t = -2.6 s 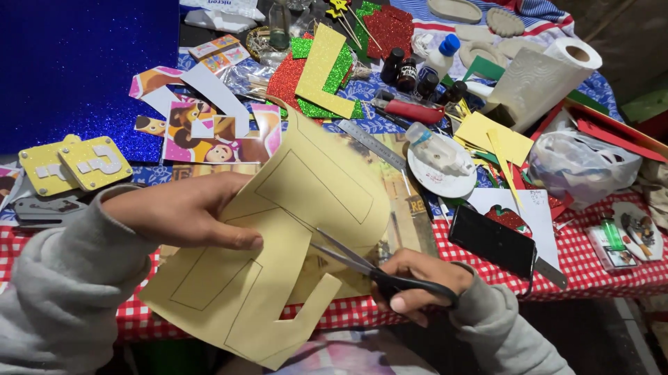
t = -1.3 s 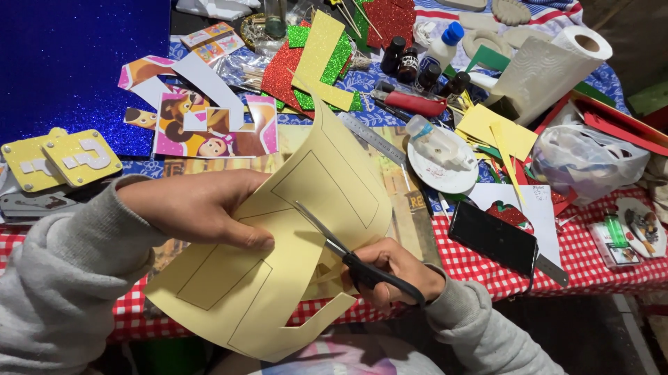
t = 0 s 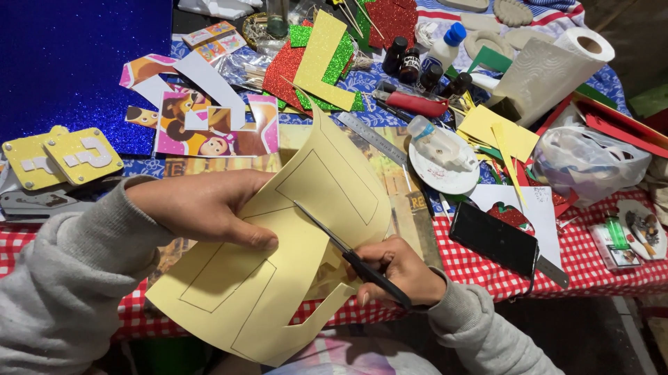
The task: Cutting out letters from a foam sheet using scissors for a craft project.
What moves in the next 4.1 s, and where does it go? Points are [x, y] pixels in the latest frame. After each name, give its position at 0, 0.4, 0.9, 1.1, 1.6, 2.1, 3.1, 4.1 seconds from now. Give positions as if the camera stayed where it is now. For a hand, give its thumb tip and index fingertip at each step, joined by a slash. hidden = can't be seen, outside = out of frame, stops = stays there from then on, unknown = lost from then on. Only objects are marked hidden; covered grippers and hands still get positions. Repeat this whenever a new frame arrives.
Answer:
black-handled scissors: [353, 258] [353, 258] [370, 236] [354, 245] [358, 251] [347, 235] [347, 234] [348, 240]
yellow foam sheet with traced letter: [268, 255] [270, 256] [292, 199] [280, 199] [257, 212] [272, 223] [272, 228] [256, 232]
left hand: [272, 245]/[301, 212] [274, 244]/[300, 212] [110, 235]/[230, 197] [231, 242]/[233, 212] [208, 234]/[214, 219] [241, 254]/[240, 241] [241, 260]/[240, 245] [199, 254]/[211, 234]
right hand: [362, 302]/[368, 283] [356, 304]/[361, 282] [344, 267]/[352, 255] [333, 280]/[346, 260] [395, 295]/[344, 283] [354, 276]/[319, 260] [347, 273]/[320, 254] [370, 283]/[345, 261]

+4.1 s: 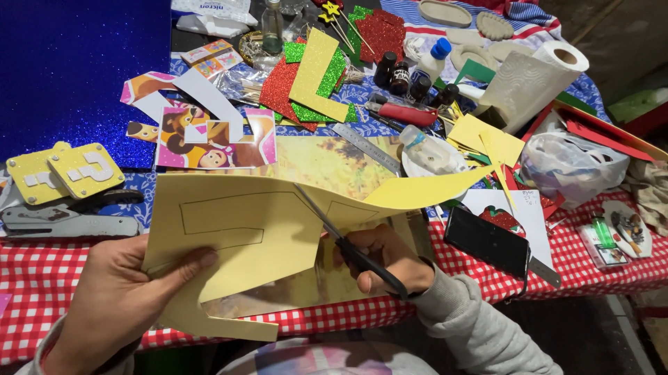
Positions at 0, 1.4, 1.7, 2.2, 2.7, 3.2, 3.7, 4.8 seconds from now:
black-handled scissors: [344, 245] [346, 246] [344, 245] [362, 247] [366, 239] stops
yellow foam sheet with traced letter: [256, 240] [260, 241] [260, 241] [253, 236] [259, 235] [262, 240] [264, 241] [268, 245]
left hand: [202, 262]/[213, 243] [213, 260]/[226, 244] [214, 257]/[228, 241] [205, 244]/[215, 233] [228, 240]/[235, 233] [231, 242]/[237, 242] [235, 243]/[244, 240] [241, 250]/[248, 244]
right hand: [367, 285]/[342, 267] [359, 290]/[350, 274] [352, 291]/[349, 272] [394, 287]/[366, 270] [396, 284]/[376, 265] [402, 286]/[387, 272] [405, 282]/[390, 269] [398, 287]/[385, 268]

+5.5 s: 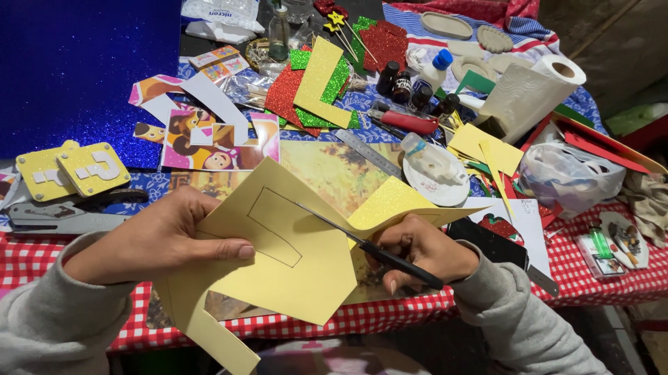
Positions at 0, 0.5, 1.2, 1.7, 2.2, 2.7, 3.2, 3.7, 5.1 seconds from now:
black-handled scissors: [366, 246] [363, 246] [361, 245] [359, 246] [356, 247] [353, 247] [390, 224] [345, 246] [372, 253]
yellow foam sheet with traced letter: [273, 250] [276, 255] [282, 261] [284, 266] [285, 270] [286, 272] [281, 199] [273, 208] [263, 180]
yellow glitter foam offcut: hidden hidden hidden hidden hidden hidden [422, 204] [391, 216] [367, 244]
left hand: [248, 255]/[258, 249] [253, 259]/[260, 253] [259, 245]/[264, 261] [264, 248]/[265, 266] [268, 255]/[269, 270] [271, 256]/[269, 272] [197, 262]/[223, 237] [278, 251]/[232, 209] [267, 251]/[288, 200]
right hand: [391, 291]/[385, 273] [386, 296]/[385, 271] [380, 296]/[387, 269] [367, 279]/[367, 264] [369, 279]/[366, 265] [365, 279]/[363, 266] [366, 240]/[369, 245] [325, 269]/[322, 253] [381, 295]/[373, 278]

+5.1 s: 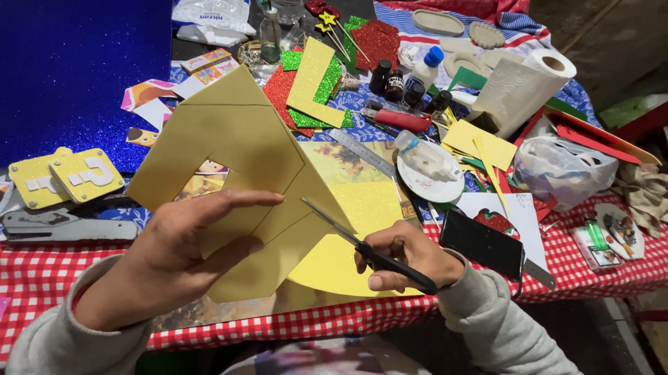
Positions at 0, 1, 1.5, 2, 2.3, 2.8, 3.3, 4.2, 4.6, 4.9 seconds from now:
black-handled scissors: [363, 248] [361, 244] [362, 237] [355, 235] [360, 238] [365, 242] [361, 242] [358, 243] [364, 226] [366, 240]
yellow foam sheet with traced letter: [250, 177] [247, 179] [257, 189] [267, 209] [251, 191] [248, 180] [246, 178] [245, 177] [288, 146] [286, 151]
left hand: [257, 247]/[275, 196] [260, 245]/[274, 196] [285, 251]/[282, 201] [300, 260]/[280, 211] [271, 254]/[265, 201] [260, 253]/[273, 198] [252, 251]/[271, 195] [254, 250]/[271, 194] [239, 251]/[212, 189] [254, 220]/[247, 200]
right hand: [373, 288]/[365, 272] [366, 274]/[357, 271] [354, 268]/[347, 264] [332, 257]/[323, 239] [360, 267]/[352, 260] [372, 276]/[374, 267] [370, 276]/[370, 268] [365, 276]/[369, 269] [355, 256]/[356, 253] [369, 270]/[364, 264]

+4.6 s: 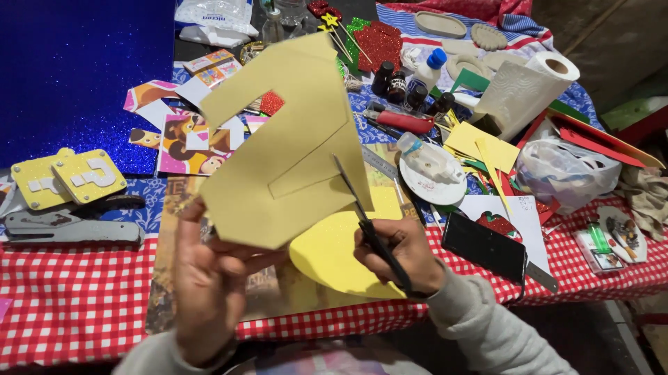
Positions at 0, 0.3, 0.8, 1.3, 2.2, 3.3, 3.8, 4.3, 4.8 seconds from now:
black-handled scissors: [367, 227] [369, 242] [387, 239] [385, 237] [382, 241] [374, 246] [369, 247] stops
yellow foam sheet with traced letter: [292, 146] [291, 151] [323, 167] [323, 167] [321, 170] [321, 179] [322, 182] [318, 185] [313, 191]
left hand: [242, 251]/[216, 188] [257, 220]/[250, 200] [267, 222]/[268, 179] [267, 223]/[269, 179] [265, 224]/[266, 181] [272, 233]/[275, 192] [276, 235]/[279, 196] [279, 237]/[282, 198] [282, 240]/[286, 199]
right hand: [357, 257]/[359, 255] [372, 272]/[366, 265] [400, 272]/[397, 262] [401, 272]/[398, 263] [401, 275]/[401, 265] [391, 277]/[397, 269] [389, 282]/[388, 271] [384, 280]/[384, 270] [382, 284]/[383, 273]

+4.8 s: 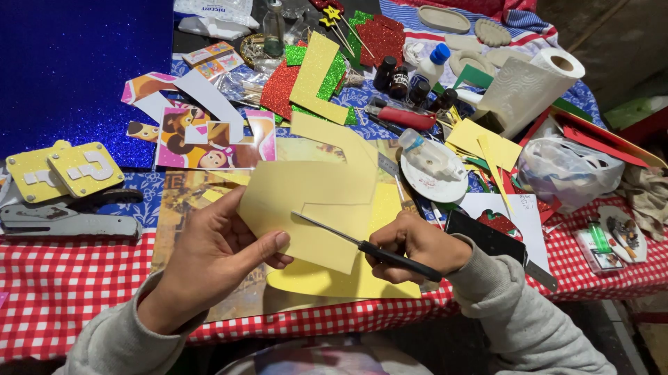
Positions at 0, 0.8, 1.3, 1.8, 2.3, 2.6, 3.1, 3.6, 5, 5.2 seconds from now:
black-handled scissors: [365, 246] [365, 255] [363, 302] [355, 303] [348, 305] [348, 305] [346, 305] [346, 305] [364, 309] [361, 309]
yellow foam sheet with traced letter: [313, 187] [305, 204] [329, 223] [326, 230] [326, 228] [326, 228] [327, 226] [326, 226] [317, 235] [314, 234]
left hand: [281, 237]/[285, 196] [278, 215]/[295, 191] [307, 254]/[318, 238] [324, 263]/[315, 252] [320, 262]/[317, 247] [320, 262]/[321, 246] [320, 261]/[320, 249] [318, 264]/[317, 252] [325, 273]/[323, 269] [330, 275]/[334, 253]
right hand: [382, 280]/[383, 269] [386, 290]/[381, 277] [368, 351]/[356, 346] [350, 326]/[329, 293] [337, 330]/[328, 322] [337, 328]/[331, 326] [333, 322]/[324, 308] [337, 326]/[325, 311] [362, 326]/[340, 302] [368, 326]/[343, 317]

